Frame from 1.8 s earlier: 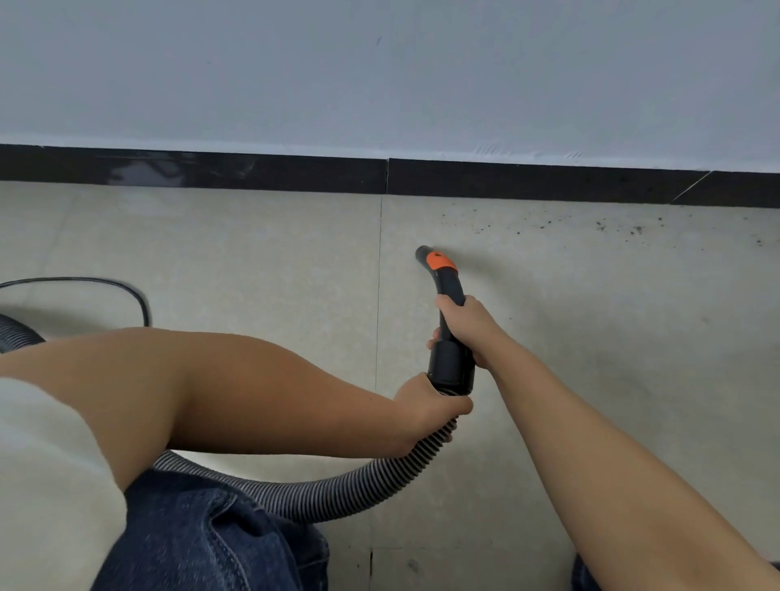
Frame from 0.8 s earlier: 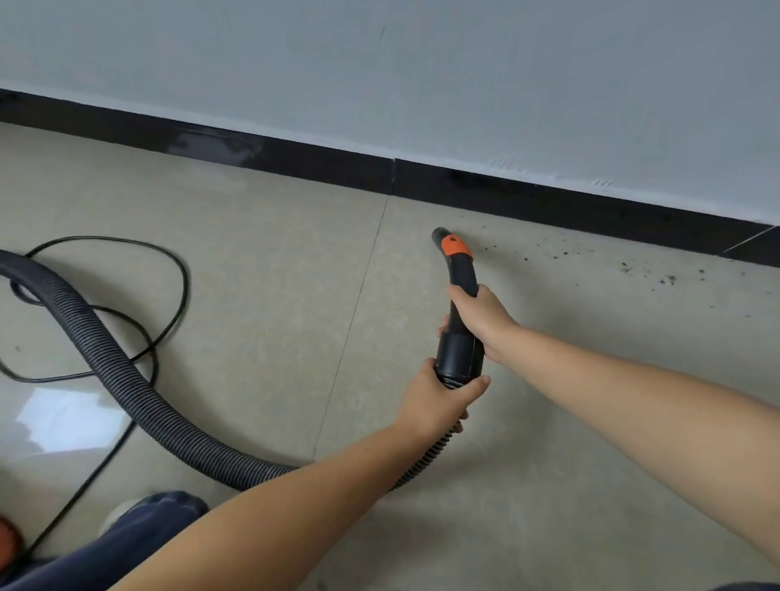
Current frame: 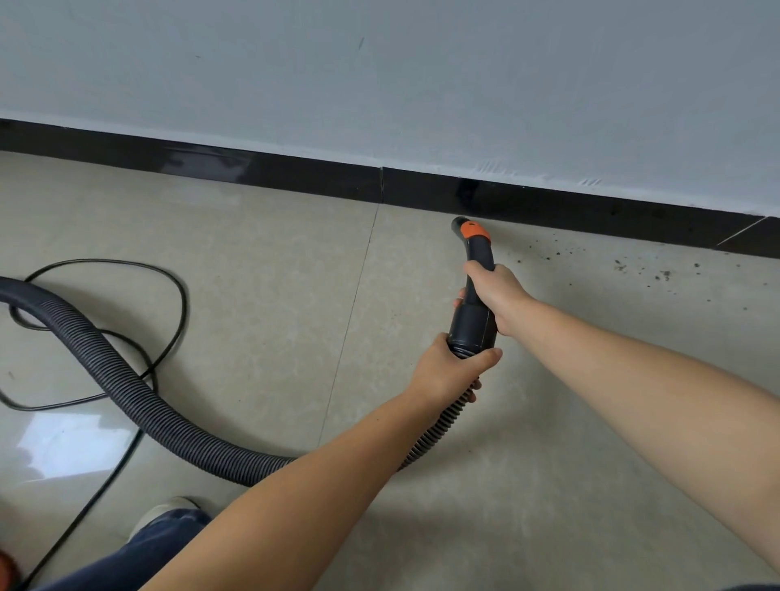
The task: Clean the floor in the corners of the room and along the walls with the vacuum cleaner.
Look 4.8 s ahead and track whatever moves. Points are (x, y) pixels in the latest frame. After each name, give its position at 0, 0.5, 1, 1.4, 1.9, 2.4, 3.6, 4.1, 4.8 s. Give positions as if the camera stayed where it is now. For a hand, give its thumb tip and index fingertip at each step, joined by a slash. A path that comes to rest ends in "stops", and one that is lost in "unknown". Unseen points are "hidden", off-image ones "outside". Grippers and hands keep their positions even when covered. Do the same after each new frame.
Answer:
vacuum hose with black and orange handle: (473, 324) (433, 309) (420, 301) (394, 320) (475, 363) (549, 420) (547, 358) (559, 343) (539, 331)
left hand: (497, 349)/(473, 343) (460, 330)/(437, 330) (445, 324)/(422, 323) (423, 340)/(402, 341) (504, 395)/(476, 386) (581, 469)/(545, 443) (575, 391)/(544, 377) (584, 378)/(554, 362) (567, 369)/(539, 357)
right hand: (462, 269)/(467, 274) (416, 258)/(421, 263) (397, 253)/(403, 259) (360, 273)/(364, 277) (447, 306)/(451, 309) (526, 353)/(535, 357) (534, 297)/(538, 300) (552, 285)/(558, 289) (532, 273)/(537, 278)

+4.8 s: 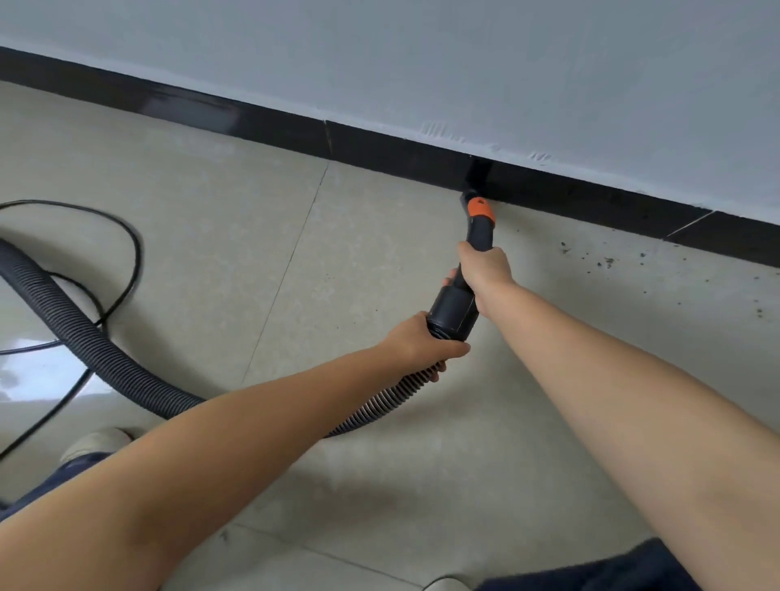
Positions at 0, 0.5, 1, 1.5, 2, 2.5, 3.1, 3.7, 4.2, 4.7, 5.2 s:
vacuum hose with black and orange handle: (453, 308) (474, 310) (452, 331) (490, 400) (486, 519) (442, 500) (393, 408) (539, 420) (544, 411) (585, 388) (561, 379)
left hand: (467, 347)/(448, 333) (482, 351)/(464, 338) (457, 377)/(442, 367) (500, 455)/(482, 431) (512, 586)/(494, 544) (477, 557)/(459, 529) (427, 443)/(410, 431) (544, 470)/(523, 436) (556, 459)/(532, 425) (587, 434)/(568, 407) (573, 427)/(549, 400)
right hand: (458, 249)/(465, 254) (479, 253)/(485, 260) (456, 270)/(461, 280) (491, 333)/(494, 344) (465, 428)/(474, 424) (400, 417)/(405, 415) (351, 346)/(356, 343) (545, 350)/(551, 356) (548, 339)/(552, 343) (600, 326)/(602, 333) (559, 313)/(564, 317)

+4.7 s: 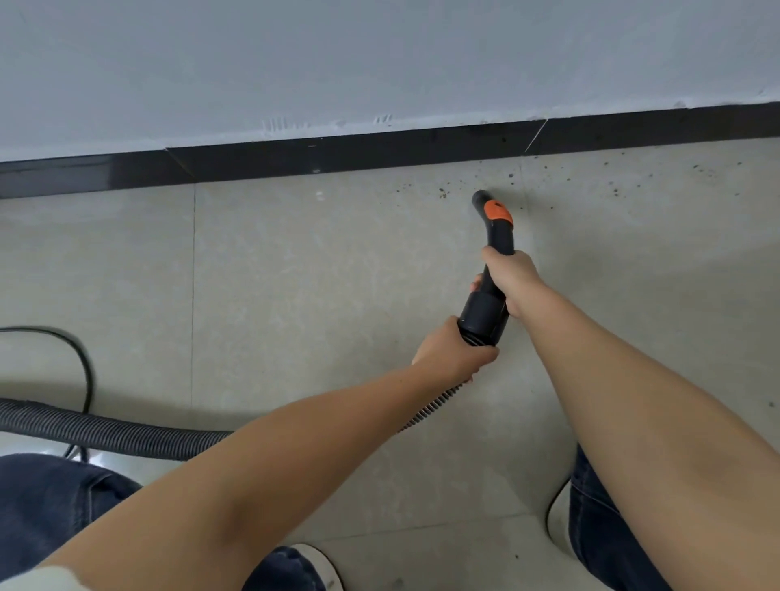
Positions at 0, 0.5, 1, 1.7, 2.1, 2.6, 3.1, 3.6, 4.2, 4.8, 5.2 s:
vacuum hose with black and orange handle: (484, 314) (462, 315) (442, 313) (453, 283) (453, 299) (505, 318) (506, 325) (576, 340) (573, 308) (590, 278) (565, 272)
left hand: (493, 353)/(475, 335) (480, 351)/(459, 336) (461, 345)/(440, 331) (468, 315)/(449, 302) (467, 331)/(449, 317) (518, 354)/(498, 338) (523, 356)/(502, 339) (590, 379)/(567, 359) (590, 348)/(565, 331) (607, 315)/(584, 299) (584, 308)/(561, 293)
right hand: (481, 257)/(485, 261) (444, 259)/(449, 260) (423, 255)/(428, 256) (442, 225)/(448, 228) (444, 240)/(449, 241) (502, 260)/(507, 262) (499, 265)/(504, 265) (573, 280)/(576, 288) (566, 255)/(568, 260) (585, 228)/(587, 233) (557, 222)/(559, 226)

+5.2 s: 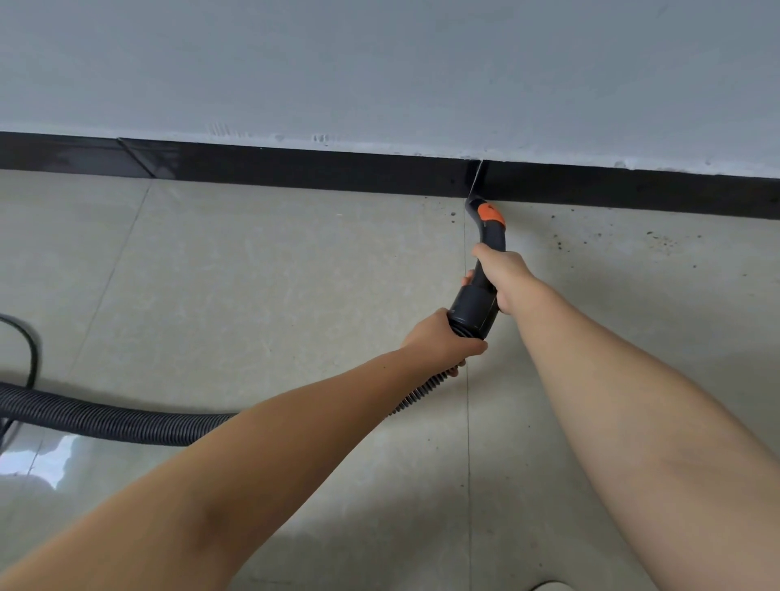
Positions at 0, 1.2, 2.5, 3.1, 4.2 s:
vacuum hose with black and orange handle: (473, 307) (453, 341) (540, 384) (581, 370) (577, 314)
left hand: (481, 346)/(465, 329) (465, 381)/(447, 362) (539, 428)/(526, 405) (600, 414)/(570, 389) (591, 353)/(566, 337)
right hand: (472, 255)/(477, 261) (444, 281)/(451, 286) (552, 325)/(556, 333) (585, 308)/(586, 313) (571, 258)/(574, 267)

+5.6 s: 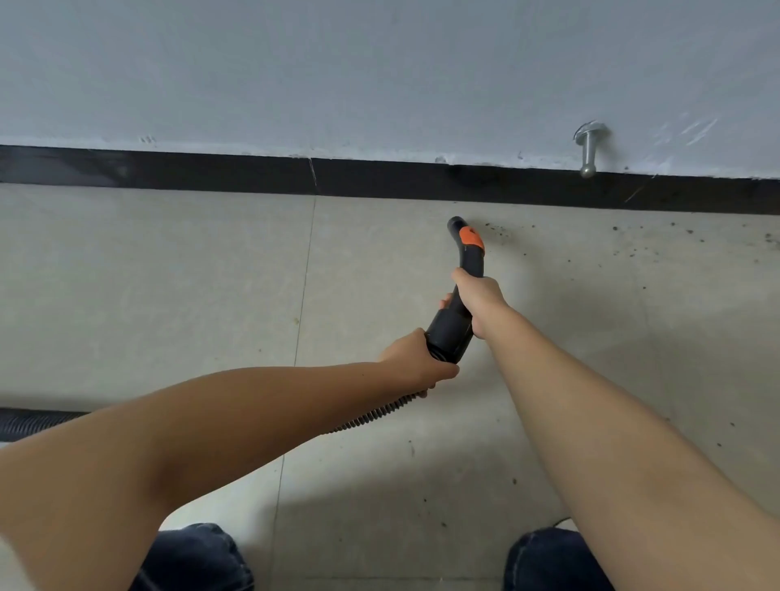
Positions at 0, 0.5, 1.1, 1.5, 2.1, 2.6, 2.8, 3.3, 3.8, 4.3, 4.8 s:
vacuum hose with black and orange handle: (450, 330) (455, 313) (412, 304) (446, 349) (463, 326) (522, 319) (536, 317) (513, 306) (539, 322) (499, 339) (551, 367)
left hand: (453, 368)/(435, 351) (456, 350)/(441, 333) (419, 337)/(403, 325) (443, 386)/(434, 368) (464, 364)/(451, 347) (526, 354)/(508, 338) (540, 350)/(523, 334) (526, 340)/(506, 327) (550, 359)/(530, 343) (506, 377)/(490, 362) (551, 405)/(538, 385)
right hand: (454, 278)/(457, 286) (459, 264)/(463, 272) (411, 252)/(414, 258) (470, 298)/(471, 302) (478, 276)/(480, 282) (529, 269)/(531, 278) (543, 268)/(545, 275) (507, 254)/(511, 261) (533, 271)/(538, 278) (508, 286)/(510, 293) (568, 316)/(569, 324)

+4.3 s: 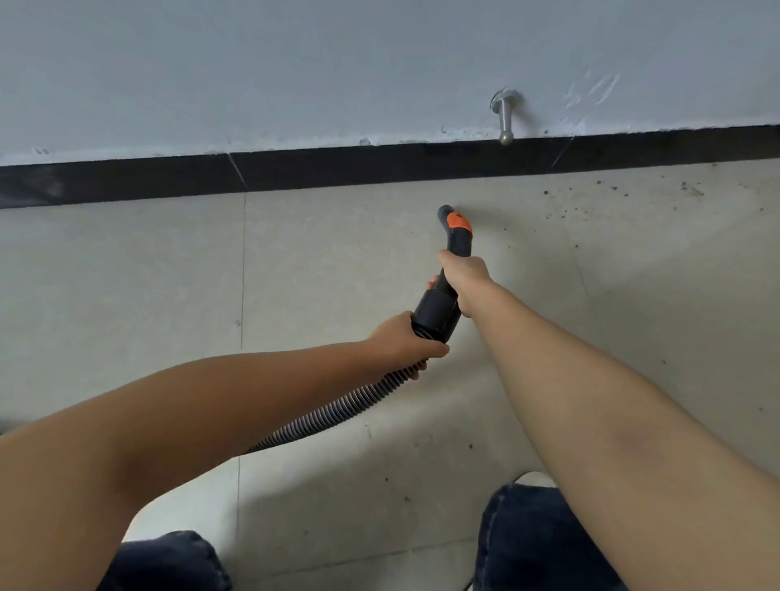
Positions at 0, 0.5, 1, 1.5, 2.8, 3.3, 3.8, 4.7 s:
vacuum hose with black and orange handle: (436, 312) (490, 332) (496, 325) (510, 283) (561, 316) (577, 290) (559, 251) (579, 295)
left hand: (445, 348)/(430, 335) (490, 368)/(479, 351) (501, 359)/(491, 343) (523, 322)/(507, 312) (569, 351)/(551, 334) (592, 321)/(570, 308) (581, 280)/(558, 276) (600, 324)/(575, 315)
right hand: (440, 259)/(444, 266) (501, 281)/(504, 289) (521, 276)/(517, 284) (510, 242)/(512, 257) (576, 254)/(568, 266) (581, 229)/(573, 243) (550, 191)/(540, 215) (566, 232)/(568, 243)

